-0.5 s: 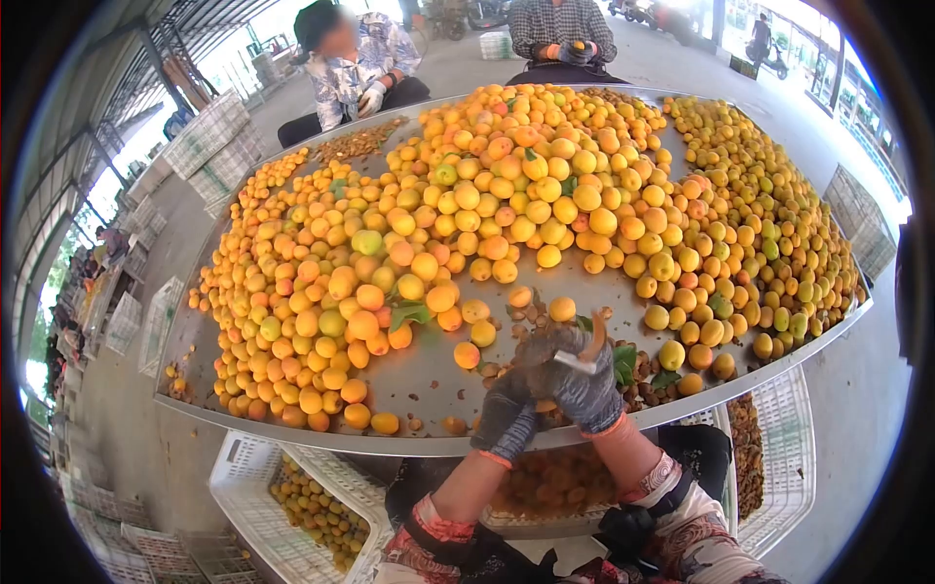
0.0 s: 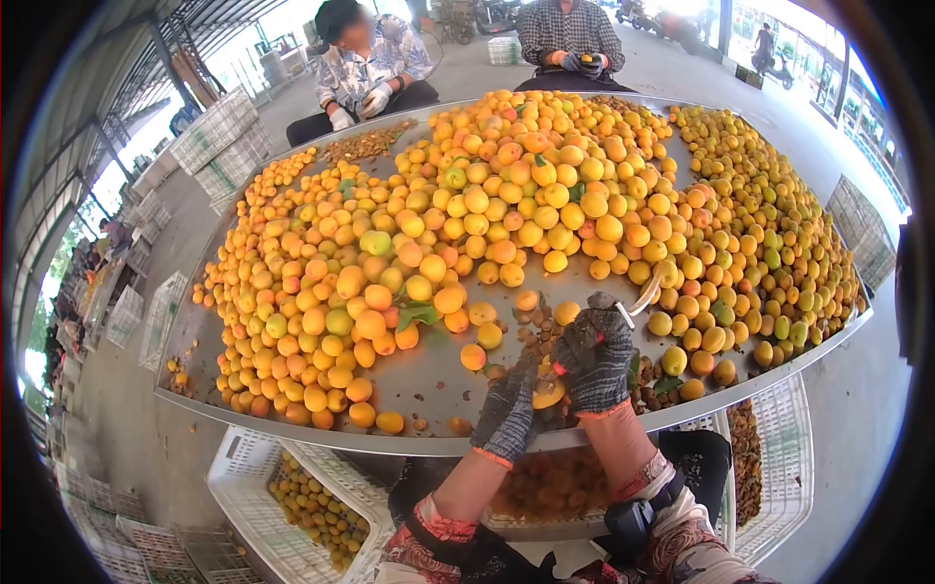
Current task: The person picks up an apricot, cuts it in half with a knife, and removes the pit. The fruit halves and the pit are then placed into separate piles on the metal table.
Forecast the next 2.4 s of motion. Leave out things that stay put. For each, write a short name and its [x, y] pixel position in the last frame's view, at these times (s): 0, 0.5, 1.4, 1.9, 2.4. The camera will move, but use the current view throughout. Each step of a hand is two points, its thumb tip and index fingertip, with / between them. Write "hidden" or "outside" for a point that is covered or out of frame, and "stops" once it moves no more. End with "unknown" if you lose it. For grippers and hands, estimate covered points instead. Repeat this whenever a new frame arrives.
curved-blade knife: [633, 310] [656, 319] [670, 321] [617, 307] [620, 327]
cut orange apricot: [546, 388] [546, 372] [557, 371] [543, 391] [533, 381]
left hand: [548, 402]/[535, 359] [538, 395]/[524, 357] [550, 396]/[539, 362] [534, 375]/[537, 360] [508, 357]/[524, 353]
right hand: [605, 312]/[601, 308] [626, 309]/[615, 300] [609, 327]/[613, 310] [559, 332]/[564, 312] [592, 350]/[586, 319]

